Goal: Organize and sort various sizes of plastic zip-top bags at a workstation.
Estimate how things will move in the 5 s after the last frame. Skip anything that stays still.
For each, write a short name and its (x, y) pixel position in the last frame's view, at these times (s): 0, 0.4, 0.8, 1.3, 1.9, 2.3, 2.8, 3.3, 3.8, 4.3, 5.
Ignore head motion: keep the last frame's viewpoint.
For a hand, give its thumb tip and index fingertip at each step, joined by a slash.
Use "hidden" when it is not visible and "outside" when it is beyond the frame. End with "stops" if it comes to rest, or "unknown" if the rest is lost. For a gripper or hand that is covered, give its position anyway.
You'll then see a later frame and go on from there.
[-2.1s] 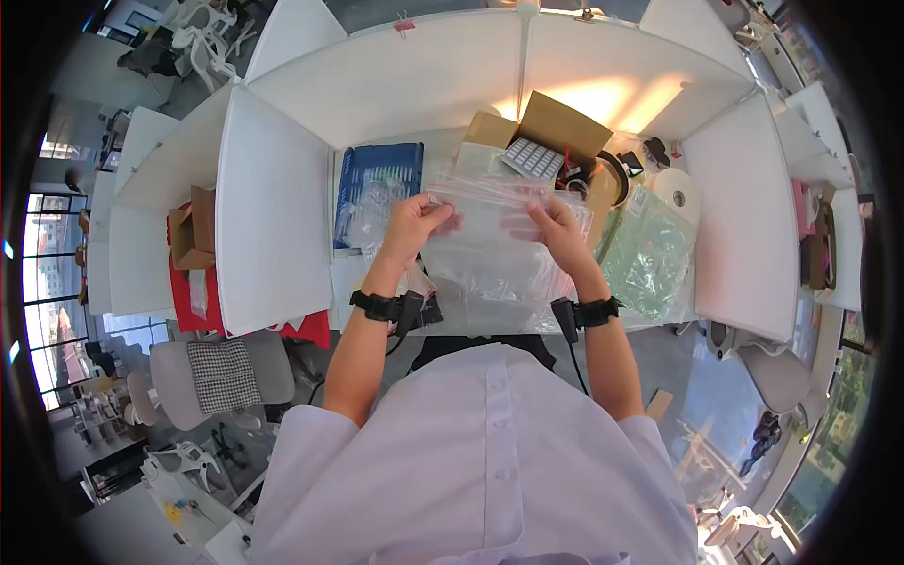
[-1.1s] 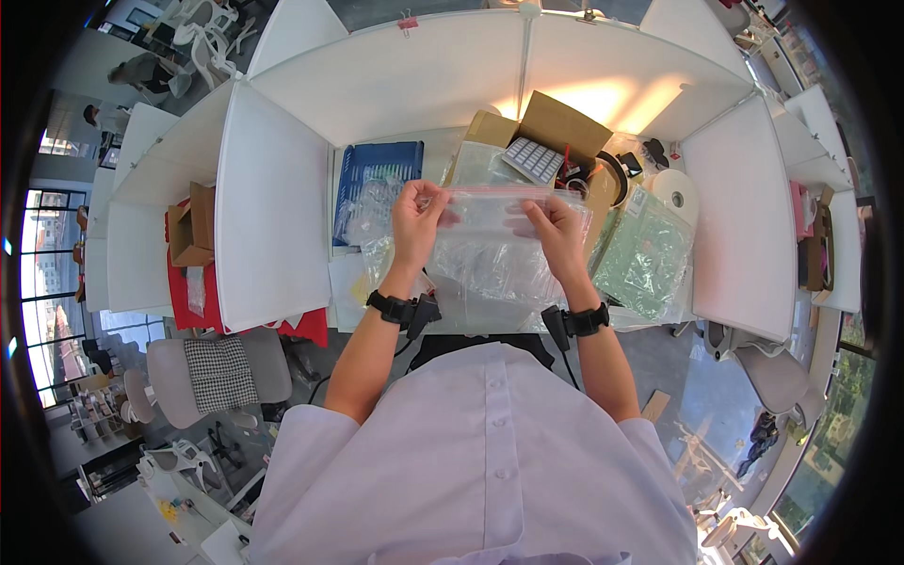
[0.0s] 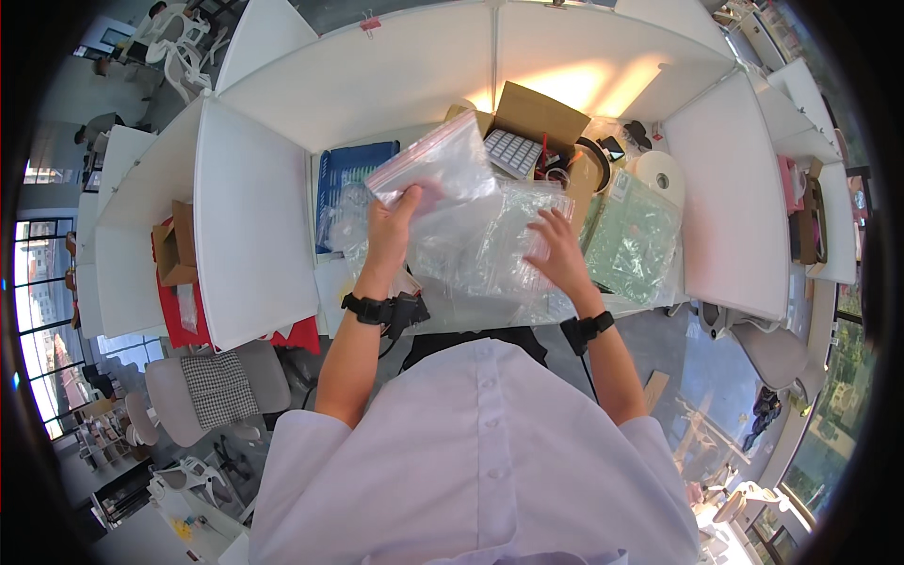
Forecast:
stack of clear zip-top bags with red seals: (438, 177) (426, 197) (482, 219) (481, 221) (414, 198) (358, 201) (342, 233) (339, 212) (400, 213) (417, 232) (436, 232)
clear zip-top bag: hidden hidden hidden hidden (507, 237) (507, 237) (470, 235) (448, 230) (400, 313) (381, 292) hidden
left hand: (423, 190)/(432, 184) (403, 212)/(408, 204) (452, 208)/(452, 200) (482, 236)/(487, 225) (396, 212)/(398, 202) (343, 218)/(338, 204) (324, 248)/(320, 236) (323, 230)/(323, 218) (382, 222)/(393, 212) (385, 227)/(403, 216) (397, 229)/(414, 216)
right hand: (532, 247)/(535, 218) (522, 273)/(510, 248) (516, 220)/(513, 211) (489, 214)/(490, 202) (525, 251)/(549, 230) (478, 270)/(468, 239) (465, 229)/(451, 218) (493, 198)/(501, 202) (453, 238)/(476, 250) (436, 223)/(455, 214) (453, 200)/(470, 191)

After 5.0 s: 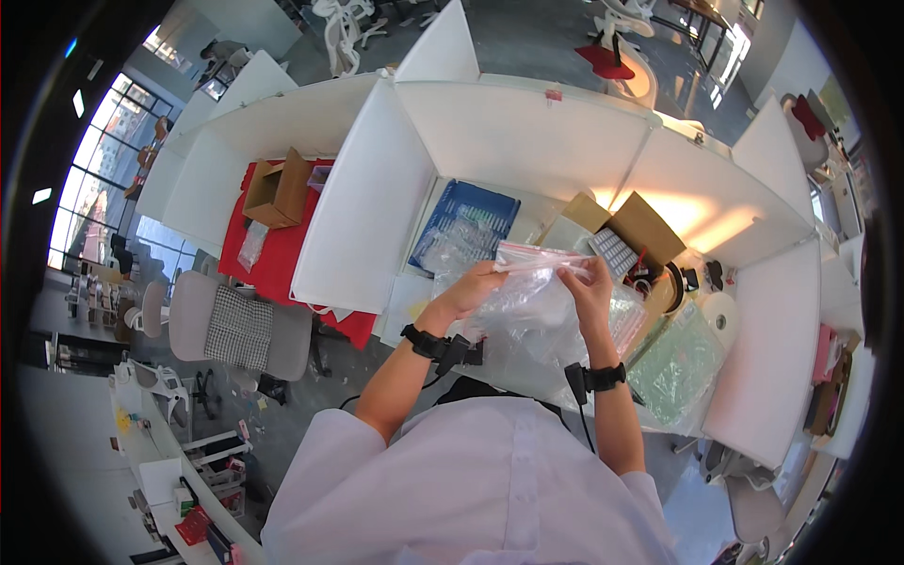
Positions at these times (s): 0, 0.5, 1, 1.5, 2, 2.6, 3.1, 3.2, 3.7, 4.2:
stack of clear zip-top bags with red seals: (537, 292) (538, 290) (540, 281) (545, 278) (553, 276) (551, 285) (552, 289) (553, 290) (522, 315) (488, 288)
left hand: (508, 276)/(524, 272) (516, 267)/(534, 271) (522, 272)/(534, 253) (526, 262)/(528, 225) (534, 250)/(535, 222) (526, 245)/(526, 230) (530, 250)/(529, 251) (529, 252)/(528, 254) (521, 308)/(512, 307) (484, 286)/(468, 293)
right hand: (561, 272)/(576, 271) (566, 271)/(564, 267) (579, 274)/(583, 251) (580, 272)/(586, 261) (590, 270)/(602, 264) (589, 269)/(592, 254) (590, 273)/(588, 275) (592, 274)/(590, 276) (556, 305)/(554, 298) (562, 333)/(560, 339)

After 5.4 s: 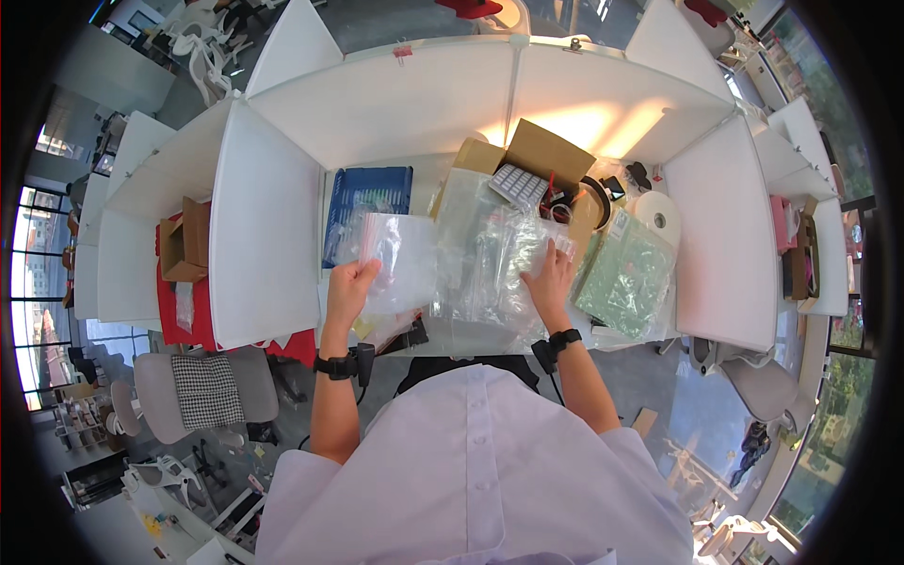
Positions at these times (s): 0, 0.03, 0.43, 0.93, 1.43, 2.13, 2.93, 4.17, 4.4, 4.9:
stack of clear zip-top bags with red seals: (400, 263) (400, 263) (404, 264) (430, 257) (472, 256) (483, 258) (476, 259) (458, 263) (472, 272) (454, 312)
clear zip-top bag: (520, 264) (520, 264) (520, 267) (520, 268) (489, 288) hidden hidden hidden hidden hidden
left hand: (378, 262)/(371, 283) (378, 262)/(372, 282) (391, 264)/(390, 279) (424, 254)/(425, 272) (467, 255)/(474, 270) (467, 261)/(472, 274) (456, 259)/(464, 269) (418, 259)/(428, 248) (420, 268)/(425, 260) (401, 314)/(407, 309)
right hand: (527, 274)/(554, 240) (528, 274)/(554, 240) (528, 267)/(548, 247) (527, 257)/(529, 261) (501, 257)/(485, 272) (470, 281)/(468, 279) (519, 243)/(509, 245) (515, 262)/(512, 249) (517, 273)/(517, 274) (502, 311)/(495, 301)

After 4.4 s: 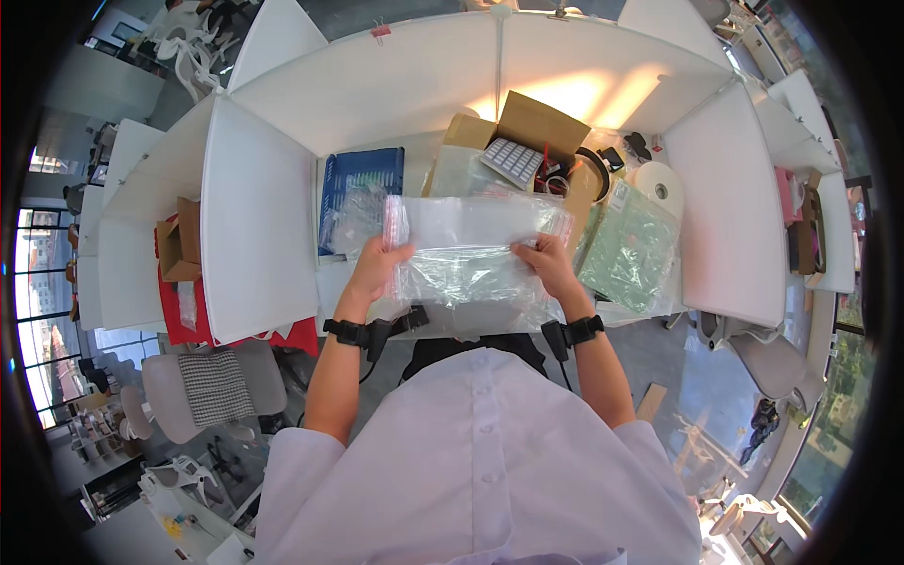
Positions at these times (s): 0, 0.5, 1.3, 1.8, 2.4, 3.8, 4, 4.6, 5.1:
stack of clear zip-top bags with red seals: (466, 250) (451, 292) (350, 279) (367, 276) (384, 273) (399, 268) (397, 267) (445, 253) (461, 255)
left hand: (412, 248)/(417, 240) (397, 296)/(403, 291) (318, 284)/(324, 277) (360, 278)/(367, 271) (377, 268)/(388, 265) (385, 264)/(392, 255) (382, 264)/(389, 255) (438, 249)/(447, 243) (456, 251)/(463, 244)
right hand: (513, 249)/(514, 250) (500, 289)/(493, 279) (455, 300)/(458, 310) (395, 295)/(402, 293) (404, 292)/(426, 294) (537, 257)/(573, 245) (535, 254)/(573, 241) (546, 254)/(577, 245) (546, 253)/(555, 259)

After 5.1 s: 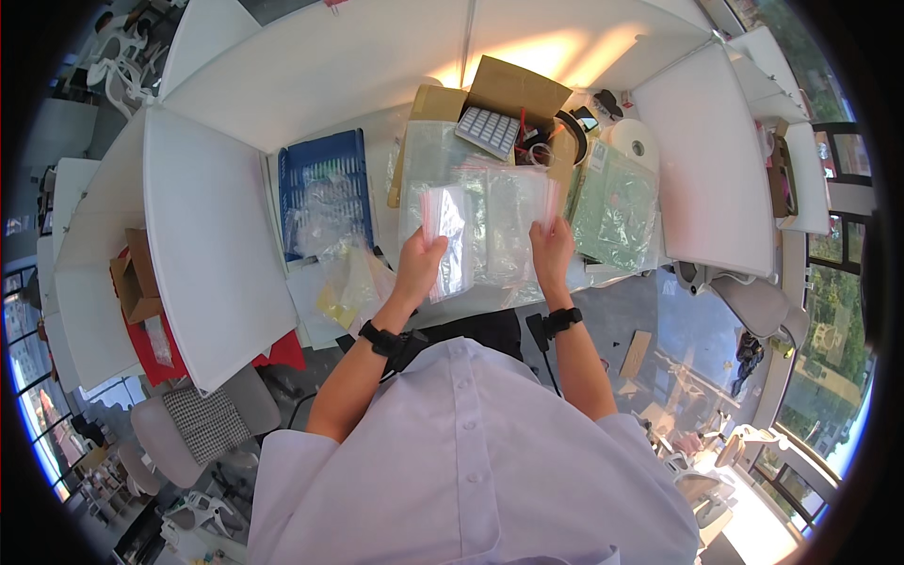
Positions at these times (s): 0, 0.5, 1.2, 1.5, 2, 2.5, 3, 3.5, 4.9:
stack of clear zip-top bags with red seals: (451, 242) (456, 231) (425, 237) (431, 241) (444, 250) (453, 243) (444, 252) (447, 246) (513, 267)
left hand: (445, 238)/(449, 228) (445, 233)/(452, 228) (406, 250)/(407, 223) (407, 260)/(408, 227) (417, 249)/(435, 236) (415, 233)/(426, 224) (375, 234)/(390, 222) (367, 233)/(385, 221) (517, 284)/(528, 248)
right hand: (536, 226)/(546, 230) (453, 263)/(459, 240) (444, 264)/(462, 217) (453, 256)/(456, 231) (474, 240)/(455, 220) (489, 229)/(457, 223) (510, 228)/(495, 219) (505, 222)/(499, 211) (555, 235)/(525, 213)

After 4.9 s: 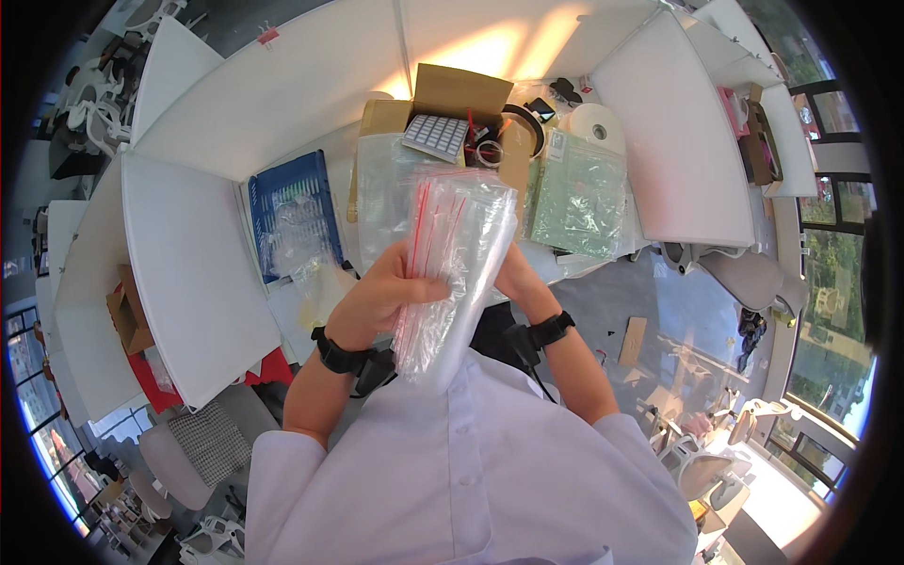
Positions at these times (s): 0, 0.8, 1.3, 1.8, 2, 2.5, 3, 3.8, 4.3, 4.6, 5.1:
stack of clear zip-top bags with red seals: (455, 268) (601, 203) (592, 205) (589, 208) (577, 219) (522, 235) (527, 235) (592, 234) (557, 230) (564, 231) (553, 251)
large clear plastic bag: (583, 199) (583, 199) (583, 199) (579, 204) (577, 206) (574, 210) (580, 211) (671, 214) (589, 222) (591, 217) (585, 209)
left hand: (442, 284)/(455, 248) (564, 203)/(560, 194) (564, 207)/(556, 194) (565, 198)/(561, 191) (555, 211)/(550, 203) (526, 232)/(519, 219) (518, 228)/(509, 214) (574, 223)/(574, 219) (542, 220)/(538, 219) (544, 226)/(536, 218) (540, 254)/(534, 244)
right hand: (499, 231)/(475, 213) (635, 217)/(633, 209) (616, 220)/(615, 216) (625, 205)/(614, 200) (604, 226)/(595, 223) (599, 216)/(608, 214) (620, 215)/(617, 212) (693, 219)/(680, 214) (590, 215)/(588, 220) (592, 208)/(592, 211) (607, 203)/(612, 205)

